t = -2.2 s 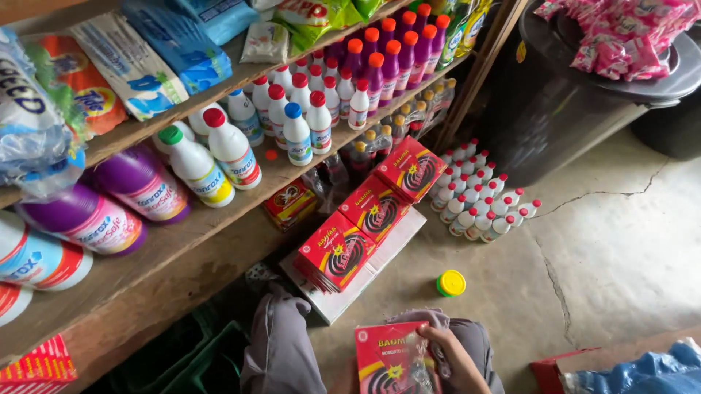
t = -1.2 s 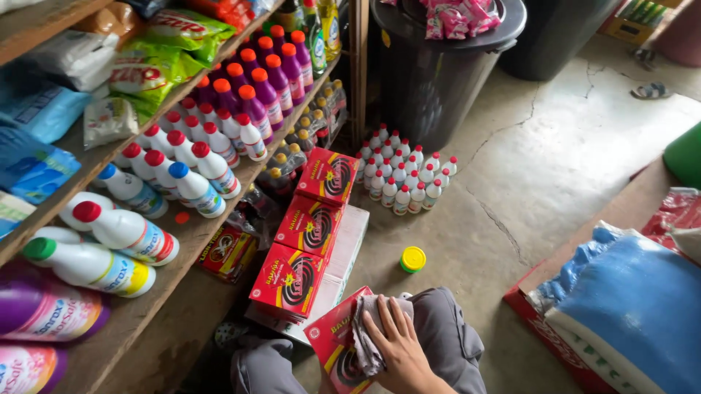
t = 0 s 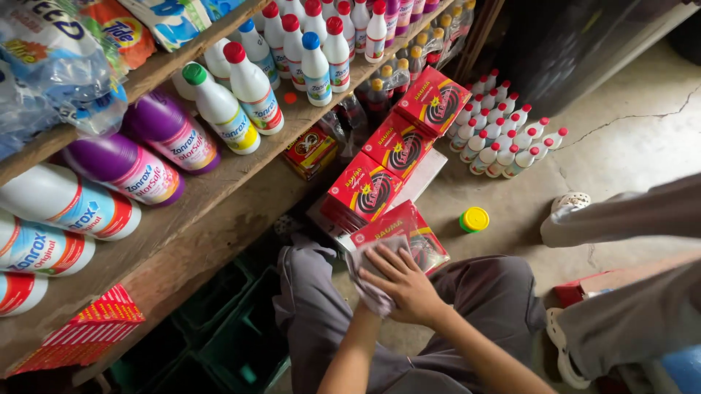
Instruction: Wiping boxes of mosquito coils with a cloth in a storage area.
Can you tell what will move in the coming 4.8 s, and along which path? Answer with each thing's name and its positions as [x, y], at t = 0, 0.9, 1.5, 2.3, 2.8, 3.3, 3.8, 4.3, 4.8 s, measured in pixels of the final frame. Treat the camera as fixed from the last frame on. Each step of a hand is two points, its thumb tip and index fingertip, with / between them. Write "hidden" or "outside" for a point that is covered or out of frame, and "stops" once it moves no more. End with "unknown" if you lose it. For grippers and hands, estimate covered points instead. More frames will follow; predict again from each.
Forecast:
grey-lilac cloth: [375, 271] [426, 261] [424, 266] [423, 242] [421, 229] [412, 235] [406, 232] [418, 235] [436, 264]
red mosquito coil box: [400, 243] [396, 265] [404, 259] [404, 270] [396, 251] [409, 258] [409, 258] [394, 268] [396, 260]
left hand: [372, 250]/[391, 239] [367, 252]/[408, 242] [372, 250]/[406, 241] [373, 261]/[410, 247] [364, 243]/[401, 225] [376, 243]/[404, 232] [375, 248]/[398, 234] [365, 254]/[393, 245] [355, 242]/[368, 233]
right hand: [384, 306]/[364, 267] [422, 282]/[414, 249] [426, 296]/[413, 258] [408, 272]/[411, 234] [406, 260]/[410, 221] [404, 270]/[401, 228] [393, 265]/[395, 227] [407, 255]/[419, 221] [423, 268]/[421, 261]

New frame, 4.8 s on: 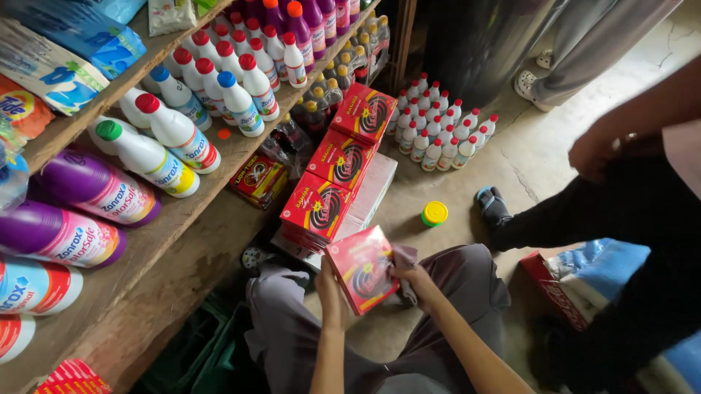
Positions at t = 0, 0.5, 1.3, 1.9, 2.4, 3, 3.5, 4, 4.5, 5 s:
grey-lilac cloth: [405, 266] [352, 291] [368, 236] [366, 245] [354, 285] [386, 249] [396, 284] [445, 267] [402, 281] [395, 285]
red mosquito coil box: [366, 269] [363, 248] [362, 269] [379, 284] [377, 246] [351, 258] [373, 262] [401, 249] [354, 183] [350, 161]
left hand: [321, 260]/[334, 249] [332, 259]/[352, 247] [336, 247]/[364, 227] [342, 258]/[369, 236] [333, 288]/[346, 256] [322, 246]/[362, 223] [351, 242]/[373, 238] [379, 273]/[377, 262] [345, 207]/[342, 204] [338, 180]/[330, 180]
right hand: [392, 272]/[390, 266] [348, 321]/[345, 276] [365, 258]/[365, 216] [361, 274]/[353, 231] [350, 326]/[336, 278] [382, 273]/[384, 237] [383, 297]/[393, 265] [430, 260]/[428, 250] [401, 277]/[398, 276] [393, 280]/[389, 277]

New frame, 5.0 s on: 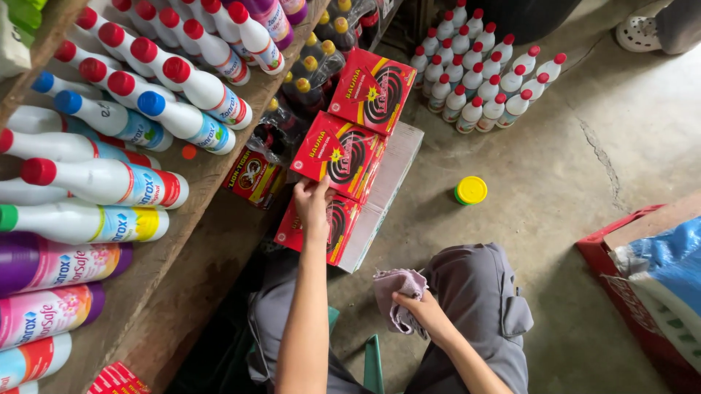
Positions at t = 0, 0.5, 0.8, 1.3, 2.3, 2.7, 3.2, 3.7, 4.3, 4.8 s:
grey-lilac cloth: [399, 298] [411, 277] [448, 252] [420, 320] [414, 299] [404, 306] [375, 309] [422, 308] [360, 324] [361, 296]
red mosquito coil box: [338, 153] [286, 172] stops
red mosquito coil box: hidden hidden hidden hidden outside outside [298, 296] [374, 317] [347, 313] [366, 321]
left hand: [326, 177]/[318, 175] [318, 199]/[306, 185] [217, 286]/[222, 272] [199, 369]/[199, 361] outside outside [311, 329]/[313, 322] [348, 321]/[349, 315] [310, 305]/[343, 290] [341, 306]/[360, 284]
right hand: [396, 294]/[393, 288] [415, 274]/[423, 246] [438, 276]/[477, 220] [405, 344]/[405, 299] [410, 311]/[406, 285] [395, 317]/[401, 295] [388, 292]/[376, 286] [400, 295]/[393, 299] [372, 340]/[368, 303] [340, 327]/[345, 283]

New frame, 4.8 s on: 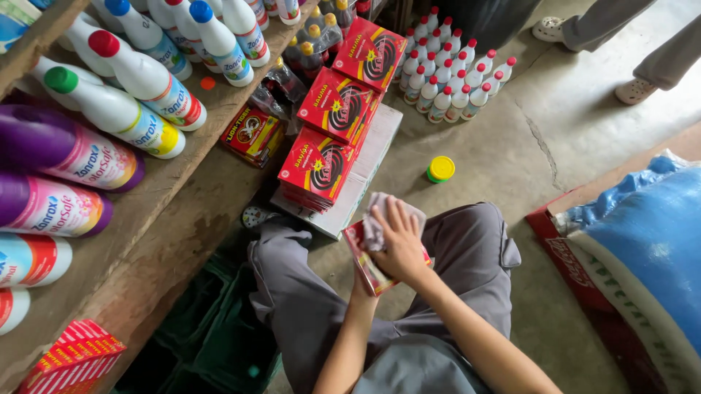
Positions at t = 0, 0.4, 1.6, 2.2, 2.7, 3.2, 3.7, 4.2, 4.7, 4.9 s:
grey-lilac cloth: [389, 219] [391, 254] [347, 225] [360, 203] [376, 227] [357, 259] [339, 235] [361, 200] [386, 191] [402, 179]
red mosquito coil box: [383, 254] [371, 244] [381, 213] [372, 248] [349, 244] [347, 221] [362, 211] [389, 231] [373, 229] [378, 224]
left hand: [362, 240]/[378, 223] [345, 245]/[368, 232] [343, 228]/[352, 208] [331, 231]/[346, 208] [330, 237]/[345, 215] [336, 237]/[351, 218] [327, 249]/[325, 219] [335, 227]/[344, 207] [327, 221]/[358, 203] [324, 215]/[364, 194]
right hand: [368, 249]/[376, 206] [397, 288]/[371, 259] [347, 260]/[338, 217] [339, 231]/[342, 192] [371, 258]/[361, 224] [367, 292]/[342, 262] [339, 269]/[325, 228] [343, 231]/[340, 188] [384, 223]/[377, 183] [387, 198]/[397, 167]

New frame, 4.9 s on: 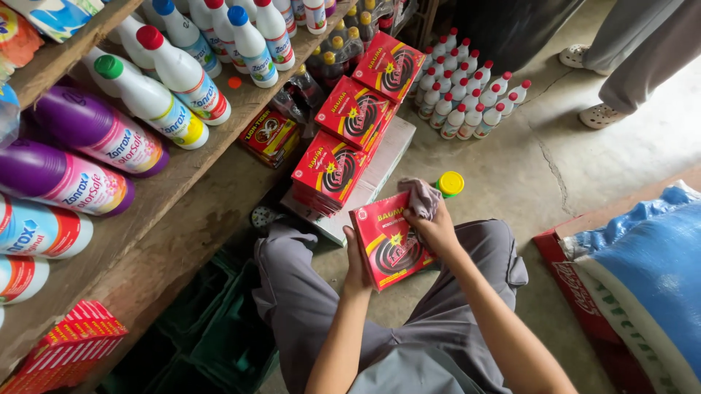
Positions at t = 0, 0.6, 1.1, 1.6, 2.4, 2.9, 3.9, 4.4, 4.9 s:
grey-lilac cloth: [421, 198] [412, 240] [357, 225] [365, 265] [363, 253] [407, 246] [416, 206] [416, 249] [415, 259]
red mosquito coil box: [394, 240] [370, 216] [396, 245] [408, 242] [402, 242] [362, 238] [379, 240] [348, 199] [319, 174]
left hand: [344, 227]/[383, 210] [351, 212]/[370, 204] [350, 236]/[361, 213] [357, 243]/[371, 227] [358, 247]/[372, 228] [328, 221]/[350, 206] [357, 253]/[373, 226] [335, 217]/[333, 206] [314, 189]/[306, 185]
right hand: [405, 216]/[416, 187] [410, 244]/[417, 226] [359, 273]/[335, 233] [366, 297]/[343, 269] [365, 289]/[346, 250] [393, 234]/[388, 227] [400, 218]/[404, 201] [419, 240]/[414, 238] [416, 248]/[411, 250]

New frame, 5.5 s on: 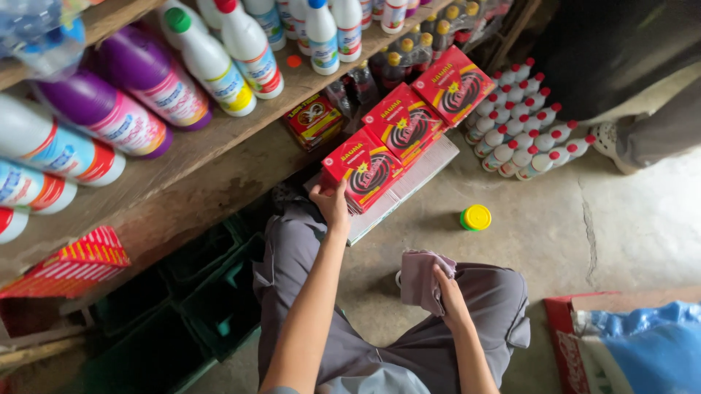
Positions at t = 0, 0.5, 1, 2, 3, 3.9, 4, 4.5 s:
grey-lilac cloth: [424, 280] [437, 284] [422, 290] [392, 302] [442, 261] [388, 253] [409, 235] [384, 259]
red mosquito coil box: hidden hidden [103, 267] [189, 262] [394, 261] [424, 274] [403, 276] [416, 280]
left hand: [341, 181]/[319, 184] [190, 232]/[186, 239] [90, 256]/[101, 266] [199, 286]/[196, 279] [363, 240]/[395, 238] [377, 255]/[399, 244] [367, 242]/[399, 234] [366, 262]/[391, 249]
right hand: [436, 268]/[426, 267] [469, 293]/[455, 288] unknown

